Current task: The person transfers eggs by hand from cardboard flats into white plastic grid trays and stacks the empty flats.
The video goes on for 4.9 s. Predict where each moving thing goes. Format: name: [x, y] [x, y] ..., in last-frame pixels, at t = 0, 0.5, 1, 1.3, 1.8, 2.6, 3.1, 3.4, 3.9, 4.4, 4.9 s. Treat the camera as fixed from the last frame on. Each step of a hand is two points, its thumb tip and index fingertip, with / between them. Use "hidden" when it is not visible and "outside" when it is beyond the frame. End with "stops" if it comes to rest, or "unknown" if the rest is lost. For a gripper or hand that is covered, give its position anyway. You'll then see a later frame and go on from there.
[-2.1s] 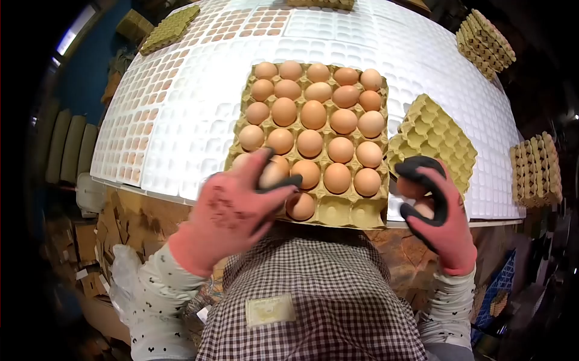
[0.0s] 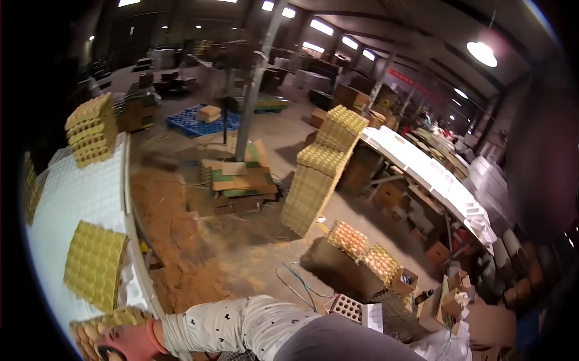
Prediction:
handful of brown eggs: hidden hidden hidden hidden hidden hidden outside [105, 340] [99, 345] outside hidden

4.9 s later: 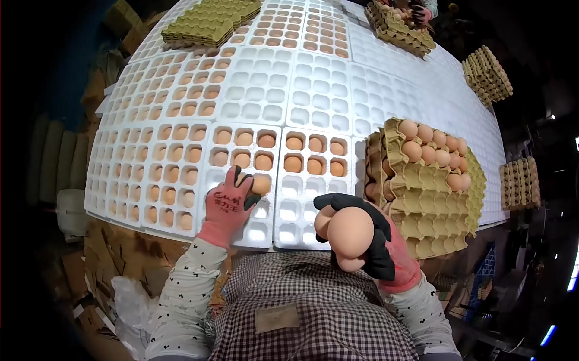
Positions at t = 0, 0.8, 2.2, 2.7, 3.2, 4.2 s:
handful of brown eggs: [344, 235] [315, 189] hidden [315, 188] stops
handful of brown eggs: hidden [428, 153] [457, 150] [245, 204] [236, 205] hidden
handful of brown eggs: hidden hidden [467, 163] [310, 213] [312, 211] hidden
handful of brown eggs: hidden hidden hidden [425, 133] [425, 133] [446, 127]
handful of brown eggs: hidden hidden hidden [456, 150] [456, 150] [468, 146]
left hand: [250, 203]/[247, 179] [231, 183]/[227, 160] [459, 161]/[457, 140] [255, 222]/[251, 194] [228, 198]/[225, 176] [440, 136]/[450, 117]
right hand: [362, 231]/[327, 204] [318, 205]/[328, 179] [472, 175]/[478, 156] [317, 239]/[313, 209] [320, 229]/[324, 203] [468, 150]/[470, 134]

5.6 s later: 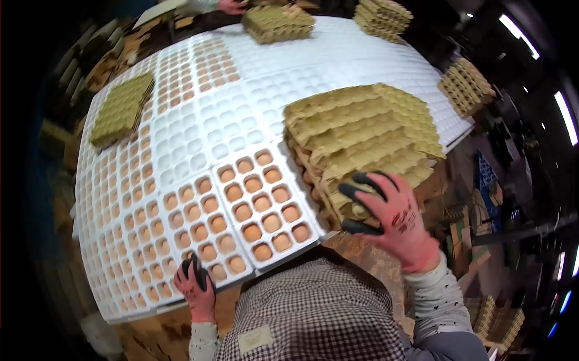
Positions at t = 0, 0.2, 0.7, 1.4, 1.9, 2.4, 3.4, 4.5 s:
yellow cardboard egg flat: [360, 152] [355, 149] [411, 115] stops
handful of brown eggs: hidden hidden [392, 174] [344, 194] [378, 183] [231, 164] [183, 170] [183, 170]
handful of brown eggs: hidden hidden [433, 149] [441, 157] [408, 163] [299, 138] [238, 145] [238, 145]
handful of brown eggs: hidden hidden hidden hidden hidden hidden [322, 181] [381, 155]
handful of brown eggs: hidden hidden hidden hidden hidden hidden [356, 174] [414, 139]
left hand: [205, 278]/[192, 261] [211, 269]/[202, 250] [370, 222]/[388, 179] [356, 206]/[343, 184] [379, 189]/[376, 170] [245, 173]/[220, 151] [327, 191]/[323, 169] [393, 160]/[382, 144]
right hand: [355, 230]/[348, 193] [397, 203]/[393, 172] [427, 150]/[425, 133] [425, 176]/[417, 156] [402, 182]/[397, 159] [304, 150]/[291, 130] [355, 178]/[350, 168] [417, 127]/[402, 123]

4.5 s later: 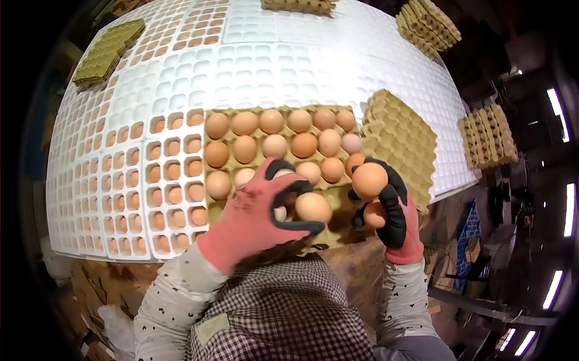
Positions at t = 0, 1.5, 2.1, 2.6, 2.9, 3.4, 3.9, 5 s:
handful of brown eggs: [299, 204] [126, 117] stops
handful of brown eggs: [372, 194] [178, 103] stops
handful of brown eggs: hidden [215, 182] [285, 160] [217, 155] [130, 95] [129, 101] hidden [130, 100]
handful of brown eggs: hidden [279, 176] [357, 166] [340, 167] [304, 118] [176, 86] [181, 86] [181, 86]
handful of brown eggs: hidden hidden hidden hidden [244, 148] [244, 148] [244, 148] [288, 139]
left hand: [305, 223]/[305, 189] [211, 200]/[214, 167] [296, 185]/[300, 165] [217, 156]/[234, 130] [133, 95]/[135, 92] [125, 98]/[123, 87] [136, 95]/[133, 76] [297, 157]/[304, 131]
right hand: [376, 185]/[364, 164] [288, 184]/[294, 154] [356, 182]/[366, 157] [343, 192]/[340, 156] [297, 139]/[312, 100] [172, 85]/[177, 70] [223, 73]/[232, 50] [341, 160]/[344, 126]

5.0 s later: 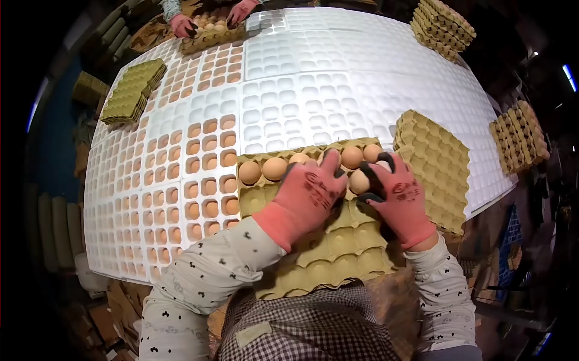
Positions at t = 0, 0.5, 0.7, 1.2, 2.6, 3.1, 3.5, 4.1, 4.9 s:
yellow cardboard egg flat: [318, 217] [318, 217] [318, 217] [318, 217] [318, 217] [318, 217] [317, 215] [315, 214] [436, 161]
handful of brown eggs: [317, 180] [194, 144] [172, 125] [170, 128] hidden hidden [170, 130] hidden hidden
handful of brown eggs: [369, 177] [245, 135] [194, 107] [212, 112] [212, 112] [212, 112] [212, 112] [212, 112] hidden
handful of brown eggs: [274, 169] hidden hidden hidden [287, 147] [177, 111] [175, 117] hidden hidden
handful of brown eggs: hidden hidden [269, 133] hidden [358, 146] [191, 95] [212, 99] [200, 92] hidden
left hand: [326, 199]/[330, 174] [177, 135]/[186, 133] [171, 133]/[170, 119] [162, 125]/[159, 114] [279, 122]/[299, 136] [178, 112]/[170, 107] [162, 112]/[160, 104] [217, 247]/[227, 219] [424, 185]/[403, 155]
right hand: [369, 197]/[370, 164] [228, 143]/[237, 117] [187, 114]/[192, 99] [202, 82]/[207, 69] [362, 161]/[359, 131] [191, 103]/[196, 90] [222, 95]/[220, 84] [394, 234]/[410, 215] [480, 200]/[484, 189]

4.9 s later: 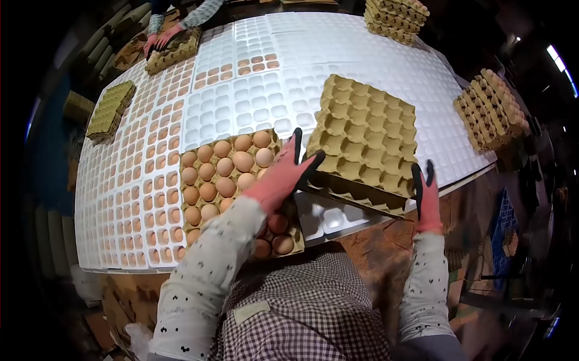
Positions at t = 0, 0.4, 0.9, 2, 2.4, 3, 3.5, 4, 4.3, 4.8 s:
yellow cardboard egg flat: [364, 149] [363, 154] [242, 116] [134, 180] stops
yellow cardboard egg flat: [365, 138] [363, 149] [244, 110] [132, 176] stops
yellow cardboard egg flat: [362, 185] [366, 157] [231, 125] [136, 183] stops
handful of brown eggs: hidden hidden hidden [219, 254] [230, 247] [211, 127] [205, 132] stops
handful of brown eggs: hidden hidden hidden [303, 232] [288, 214] [248, 110] [258, 116] stops
handful of brown eggs: hidden hidden hidden hidden hidden [202, 232] [202, 232] [171, 227] [192, 230] [185, 207]
handful of brown eggs: hidden hidden hidden hidden hidden [239, 224] [239, 224] [264, 224] [251, 220] [287, 186]
left hand: [316, 156]/[299, 132] [322, 159]/[312, 139] [127, 197]/[133, 169] [217, 275]/[209, 249] [237, 272]/[233, 247] [214, 136]/[213, 123] [179, 122]/[175, 111] [174, 235]/[172, 214] [197, 246]/[185, 216] [184, 226]/[184, 204]
right hand: [416, 171]/[424, 159] [402, 202]/[413, 188] [320, 201]/[320, 159] [299, 247]/[299, 218] [285, 213]/[283, 195] [248, 119]/[246, 105] [264, 116]/[261, 105] [254, 240]/[246, 211] [249, 234]/[241, 201] [281, 186]/[284, 169]

